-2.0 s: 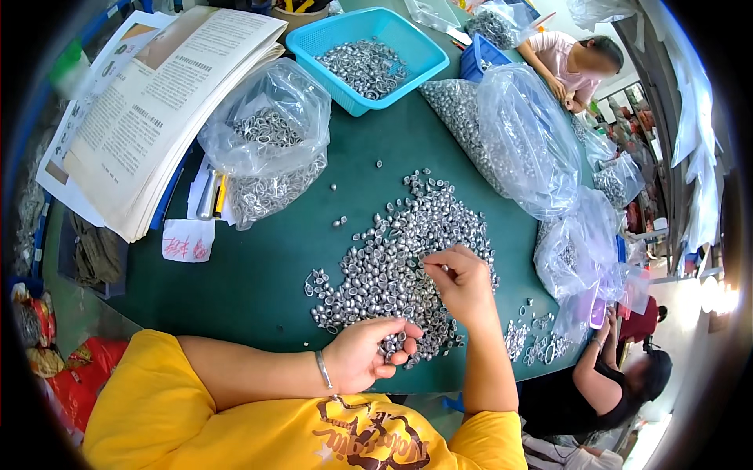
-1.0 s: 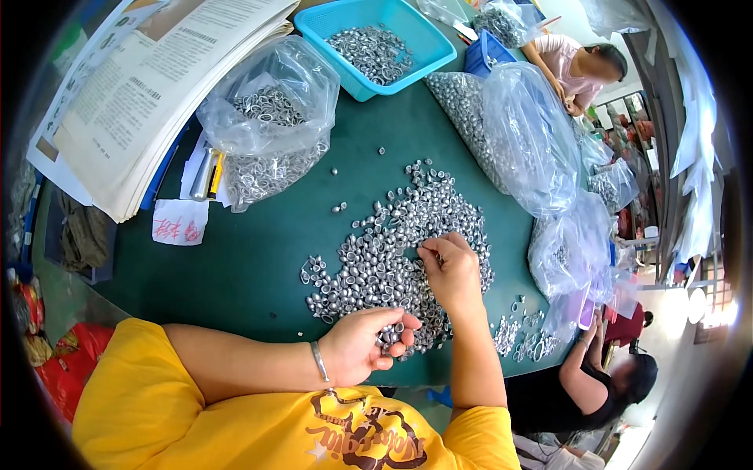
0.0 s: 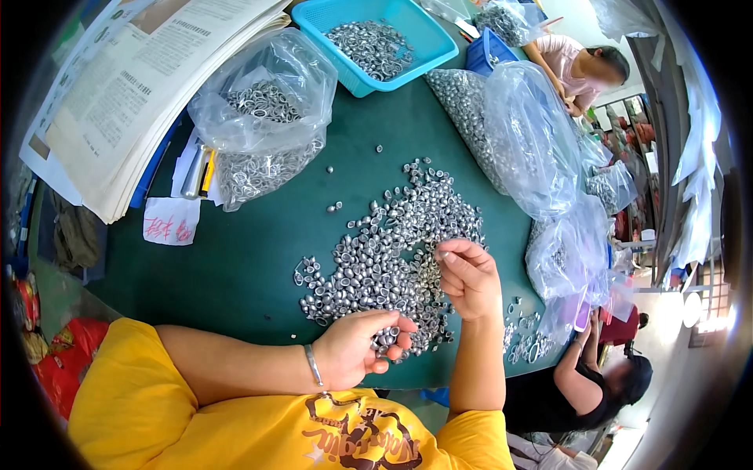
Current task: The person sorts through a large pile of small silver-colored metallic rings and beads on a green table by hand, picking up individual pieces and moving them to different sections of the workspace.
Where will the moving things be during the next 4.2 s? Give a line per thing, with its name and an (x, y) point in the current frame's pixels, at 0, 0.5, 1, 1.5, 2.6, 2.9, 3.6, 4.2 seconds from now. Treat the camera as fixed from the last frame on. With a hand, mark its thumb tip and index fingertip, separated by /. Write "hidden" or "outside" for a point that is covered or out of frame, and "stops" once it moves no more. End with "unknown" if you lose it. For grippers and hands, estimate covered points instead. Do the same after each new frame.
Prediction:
small silver metal bead: (441, 256) (452, 271) hidden hidden hidden hidden hidden hidden
small silver metal bead: hidden hidden (401, 261) (423, 261) hidden hidden hidden hidden
right hand: (448, 255)/(446, 247) (454, 268)/(448, 254) (412, 268)/(413, 262) (433, 258)/(427, 259) (417, 314)/(414, 311) (398, 248)/(400, 243) (430, 303)/(425, 303) (404, 262)/(406, 254)

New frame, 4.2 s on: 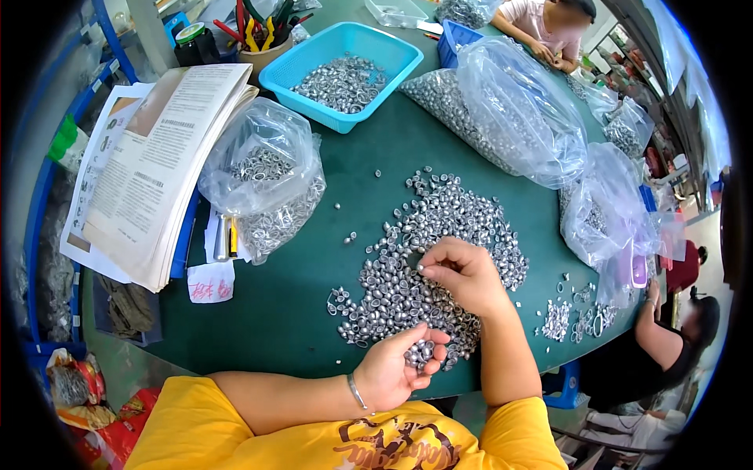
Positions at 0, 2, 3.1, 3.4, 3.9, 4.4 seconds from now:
right hand: (429, 271)/(428, 263) (438, 270)/(439, 258) (454, 264)/(451, 262) (435, 275)/(436, 268) (452, 260)/(451, 254) (440, 264)/(439, 260)

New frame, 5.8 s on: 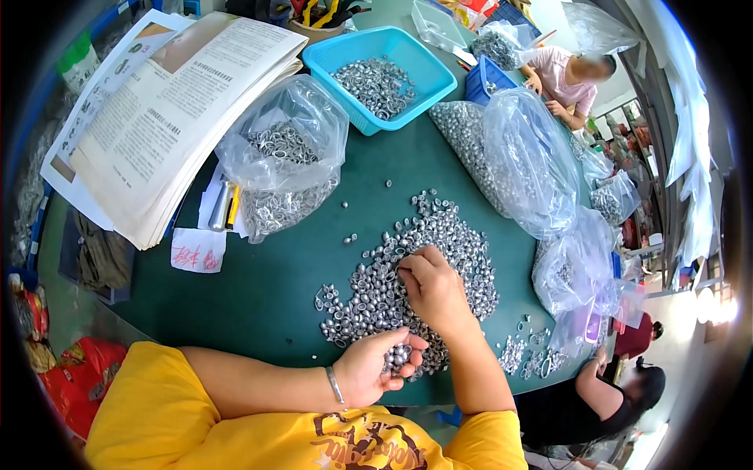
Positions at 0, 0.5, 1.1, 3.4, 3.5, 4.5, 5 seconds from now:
right hand: (407, 271)/(408, 264) (411, 277)/(410, 267) (438, 282)/(433, 278) (424, 278)/(420, 271) (426, 280)/(422, 272) (425, 272)/(423, 265) (407, 279)/(408, 271)

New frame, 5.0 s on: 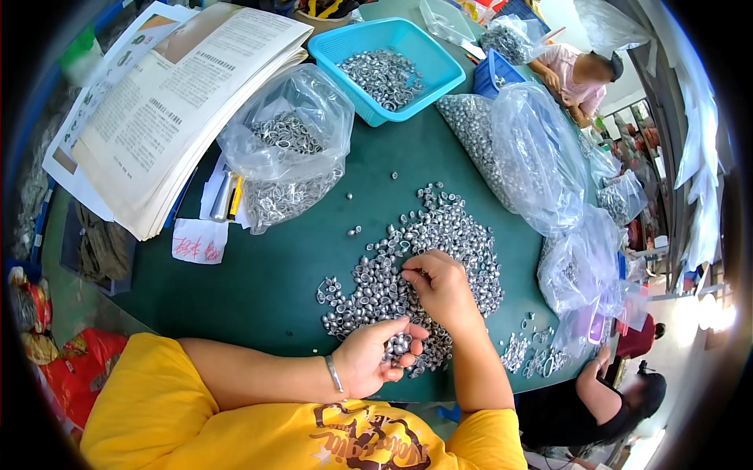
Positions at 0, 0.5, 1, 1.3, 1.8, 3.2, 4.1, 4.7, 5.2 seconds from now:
handful of silver metal beads: (397, 347) (396, 347) (406, 363) (403, 361) (402, 361) (402, 358) (399, 359) (392, 360) (392, 360)
left hand: (403, 318)/(423, 336) (405, 317)/(421, 333) (422, 342)/(429, 353) (419, 339)/(427, 349) (418, 340)/(426, 350) (418, 338)/(426, 346) (416, 338)/(424, 349) (406, 341)/(418, 348) (407, 340)/(419, 348)
right hand: (411, 273)/(412, 265) (426, 301)/(423, 298) (415, 283)/(411, 273) (410, 267)/(405, 262) (411, 269)/(410, 262) (429, 274)/(421, 267) (437, 260)/(427, 255) (415, 278)/(414, 271) (427, 276)/(430, 272)

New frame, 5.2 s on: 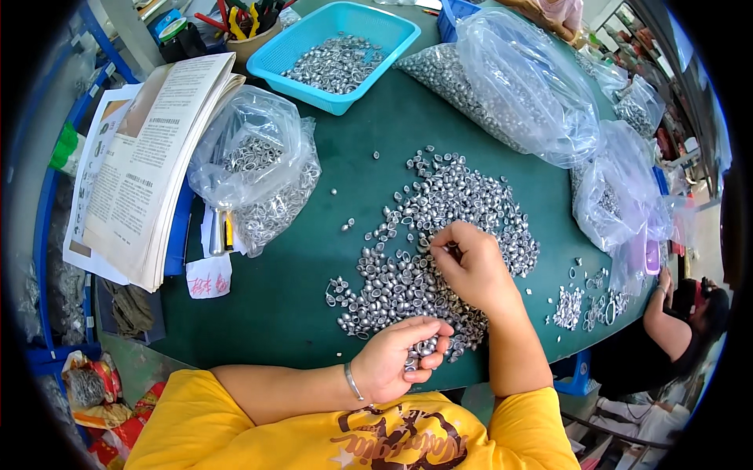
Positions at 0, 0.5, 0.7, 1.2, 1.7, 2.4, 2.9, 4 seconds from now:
right hand: (440, 251)/(442, 245) (431, 249)/(425, 242) (442, 245)/(438, 238) (451, 237)/(448, 233) (446, 239)/(439, 244) (403, 237)/(405, 229) (450, 219)/(446, 223) (386, 251)/(380, 241)

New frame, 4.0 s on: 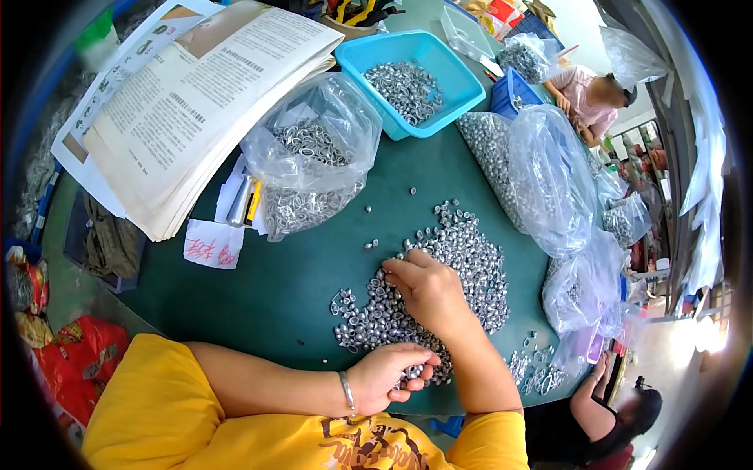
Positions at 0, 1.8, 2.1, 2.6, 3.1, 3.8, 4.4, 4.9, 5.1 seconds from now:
right hand: (395, 277)/(393, 267) (398, 280)/(401, 271) (424, 277)/(420, 271) (445, 277)/(433, 273) (404, 288)/(400, 282) (435, 320)/(424, 309) (412, 301)/(412, 292) (432, 304)/(428, 297) (439, 311)/(436, 305)

